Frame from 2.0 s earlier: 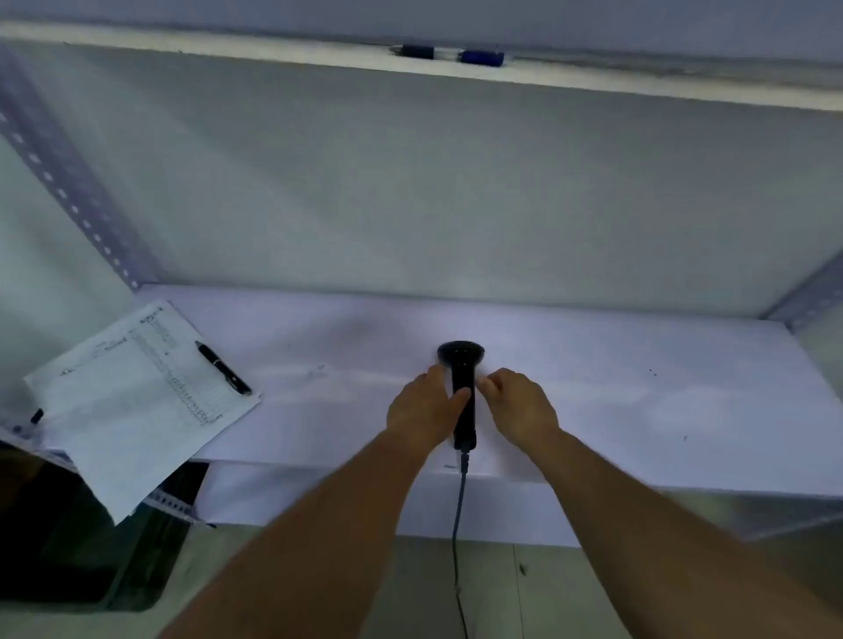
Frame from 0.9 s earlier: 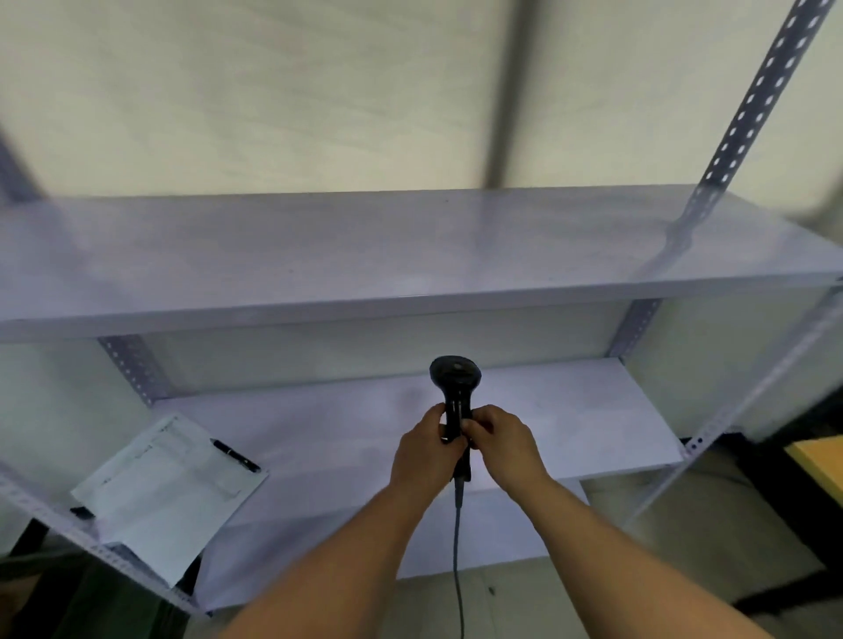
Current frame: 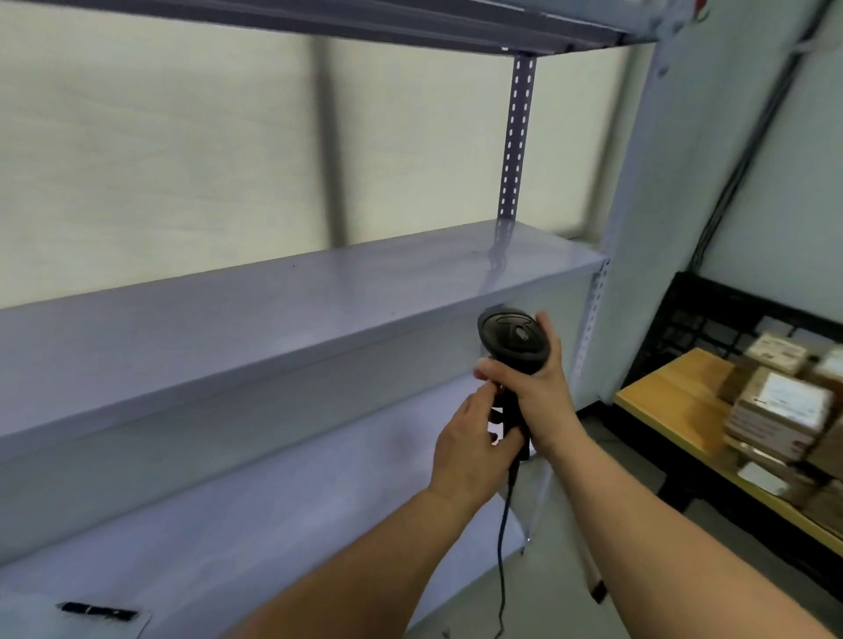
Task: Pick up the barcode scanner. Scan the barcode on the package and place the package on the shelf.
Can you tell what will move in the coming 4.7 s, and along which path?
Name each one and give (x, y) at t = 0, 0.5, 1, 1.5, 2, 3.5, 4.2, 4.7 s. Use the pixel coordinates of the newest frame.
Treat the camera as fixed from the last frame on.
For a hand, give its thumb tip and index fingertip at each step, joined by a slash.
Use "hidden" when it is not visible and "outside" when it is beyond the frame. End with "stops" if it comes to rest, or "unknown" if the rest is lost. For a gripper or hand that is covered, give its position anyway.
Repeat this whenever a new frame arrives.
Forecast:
black corded barcode scanner: (514, 365) (716, 349) outside outside outside outside outside outside
cardboard box with red print: (777, 415) (777, 415) (777, 415) (777, 415) (780, 412) (794, 356) (817, 339) (818, 351)
left hand: (524, 421)/(512, 383) (665, 365)/(678, 357) (840, 379)/(821, 339) outside/(830, 344) (782, 382)/(751, 380) (785, 374)/(755, 317) (810, 370)/(767, 303) (809, 387)/(758, 312)
right hand: (481, 368)/(534, 311) (678, 352)/(741, 291) outside outside outside outside outside outside

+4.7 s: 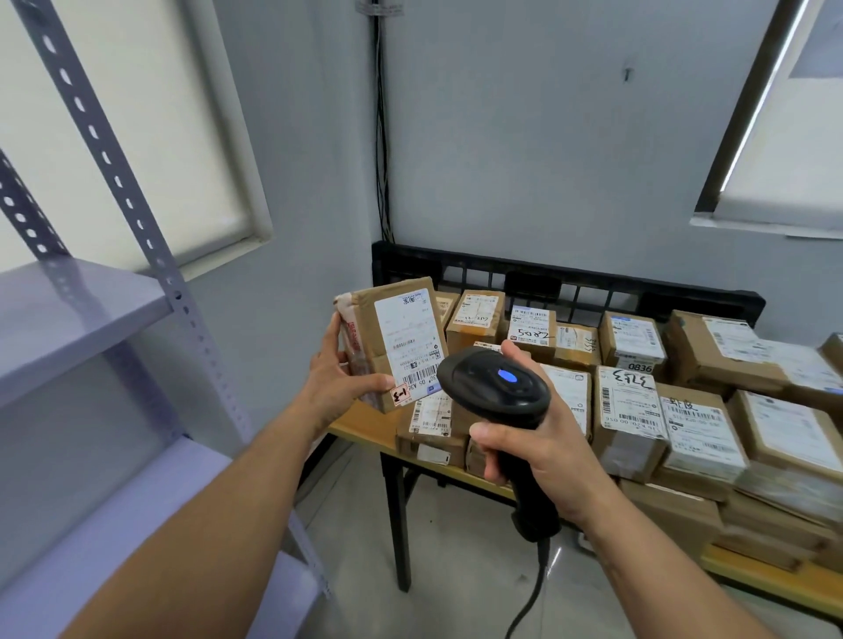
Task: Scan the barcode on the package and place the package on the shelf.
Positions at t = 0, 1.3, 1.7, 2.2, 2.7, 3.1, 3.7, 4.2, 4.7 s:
black corded barcode scanner: (508, 422) (192, 331) (108, 315) (66, 292) (68, 274) (96, 285) (273, 349) (462, 374) (536, 357)
cardboard box with red print: (393, 343) (30, 287) outside outside (31, 262) (25, 253) (15, 253) stops
left hand: (393, 387)/(341, 314) outside outside outside (3, 247)/outside outside (200, 297)/(182, 280) (389, 378)/(371, 356) (471, 354)/(450, 341)
right hand: (466, 441)/(500, 342) (168, 367)/(165, 245) (76, 348)/(77, 236) (39, 320)/(32, 215) (48, 301)/(43, 205) (79, 313)/(70, 213) (238, 382)/(261, 270) (428, 396)/(465, 300) (507, 370)/(544, 301)

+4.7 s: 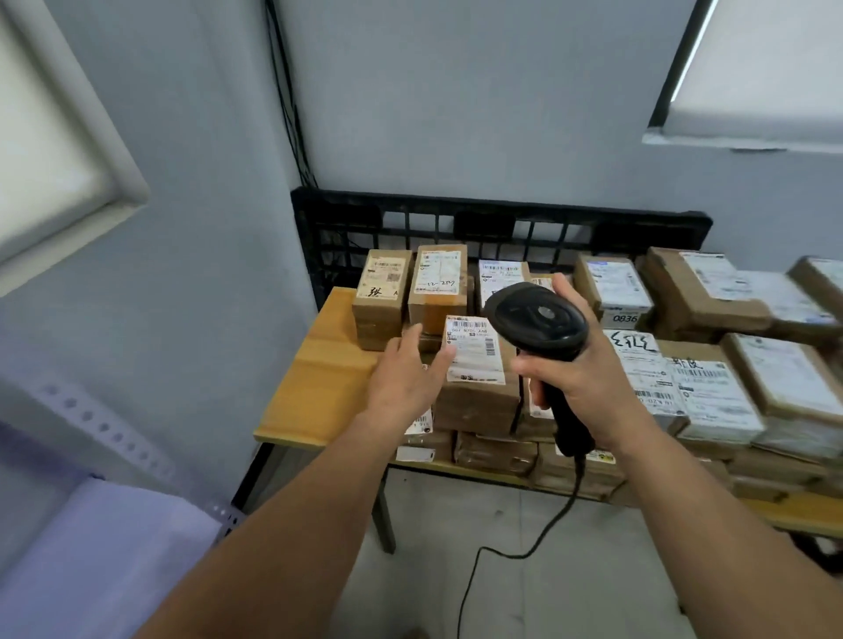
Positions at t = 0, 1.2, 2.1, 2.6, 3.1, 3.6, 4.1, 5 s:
black corded barcode scanner: (545, 350) (504, 357) (533, 403) (567, 450) (552, 484) (227, 535) outside outside
taped brown box with white label: (477, 373) (430, 324) (395, 333) (400, 357) (377, 384) (7, 351) outside outside
left hand: (452, 343)/(420, 325) (433, 345)/(376, 286) (392, 373)/(334, 297) (395, 399)/(327, 318) (371, 428)/(290, 345) (25, 419)/outside outside outside
right hand: (510, 370)/(548, 274) (468, 375)/(505, 283) (485, 434)/(522, 292) (509, 493)/(544, 319) (495, 535)/(518, 354) outside/(184, 346) outside outside

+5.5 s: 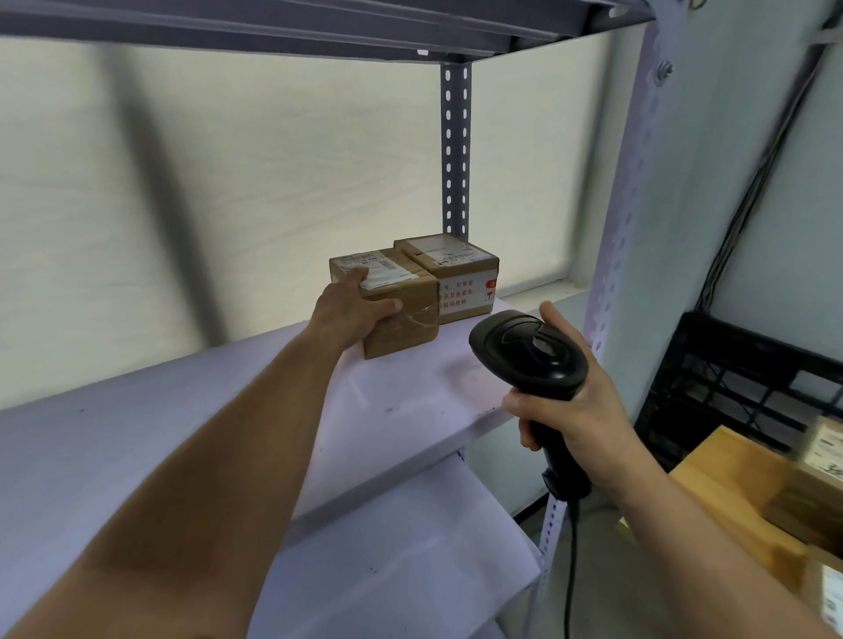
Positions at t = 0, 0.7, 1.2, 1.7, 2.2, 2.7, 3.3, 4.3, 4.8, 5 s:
black corded barcode scanner: (539, 386) (647, 468) outside outside outside outside outside outside outside outside
flat cardboard box with black lettering: (825, 589) (825, 589) (825, 589) (825, 589) outside outside outside outside (730, 375) (594, 346)
left hand: (400, 298)/(365, 263) (450, 277)/(398, 242) (833, 551)/(755, 482) outside outside/(824, 615) outside/(833, 563) outside outside (729, 481)/(668, 369) (581, 443)/(519, 344)
right hand: (501, 407)/(540, 303) (600, 488)/(652, 369) outside outside outside outside outside outside outside outside

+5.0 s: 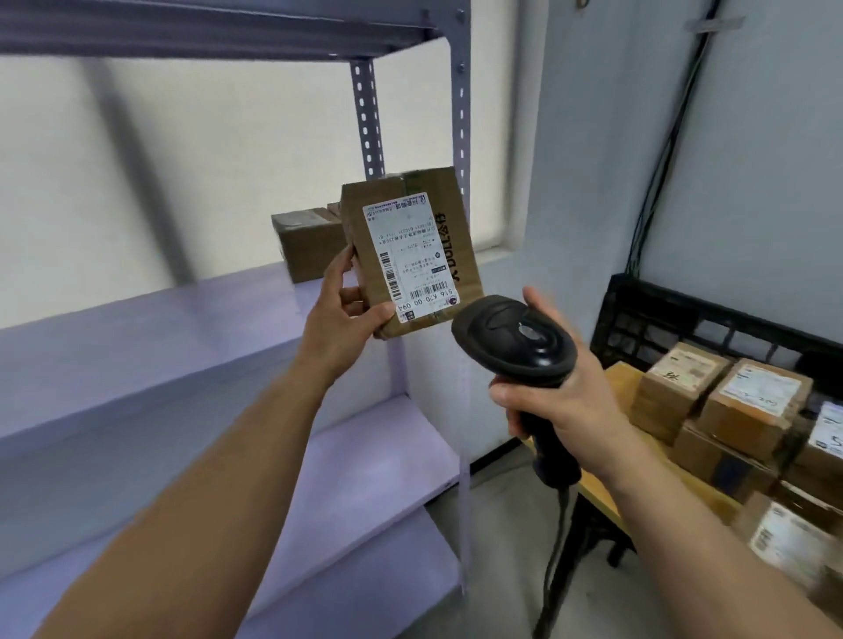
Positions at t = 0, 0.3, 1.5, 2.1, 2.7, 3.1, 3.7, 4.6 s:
black corded barcode scanner: (526, 374) (410, 344) (337, 298) (373, 313) (587, 405) (784, 493) outside outside
flat cardboard box with black lettering: (410, 252) (269, 250) (238, 262) stops
left hand: (382, 303)/(345, 244) (256, 286)/(215, 243) (240, 277)/(218, 258) (282, 253)/(241, 225) (503, 361)/(469, 328) (663, 429)/(618, 383) (773, 455)/(742, 408) outside
right hand: (484, 399)/(512, 290) (382, 369)/(398, 270) (320, 320)/(324, 240) (353, 338)/(363, 249) (548, 425)/(587, 323) (723, 511)/(777, 397) outside outside

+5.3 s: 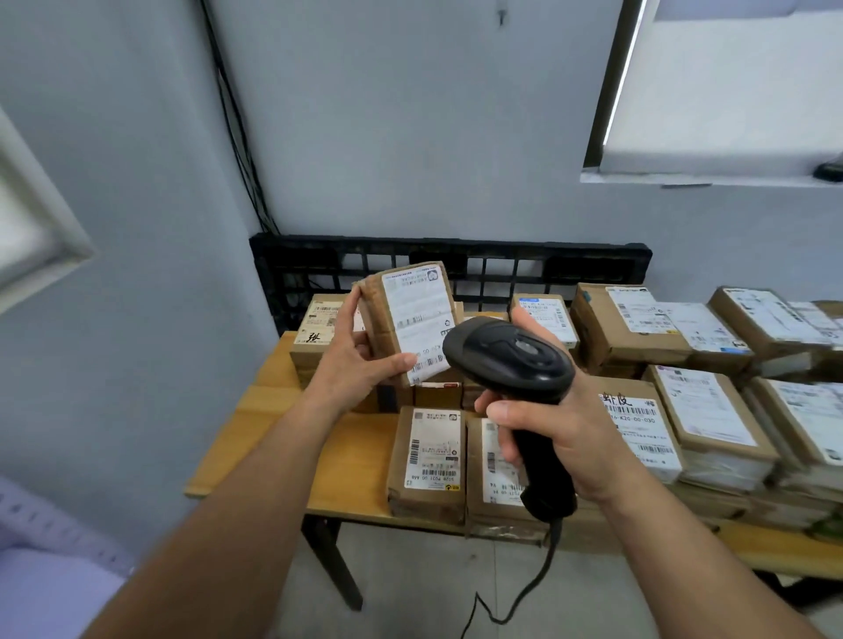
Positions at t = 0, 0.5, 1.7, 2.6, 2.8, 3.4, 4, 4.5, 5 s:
black corded barcode scanner: (520, 395) (528, 424) outside hidden hidden hidden hidden hidden outside
small brown box with large white label: (410, 323) (400, 334) outside hidden hidden hidden hidden hidden hidden
left hand: (410, 366)/(356, 289) (400, 377)/(337, 288) outside unknown
right hand: (488, 420)/(508, 304) (487, 456)/(503, 326) outside unknown

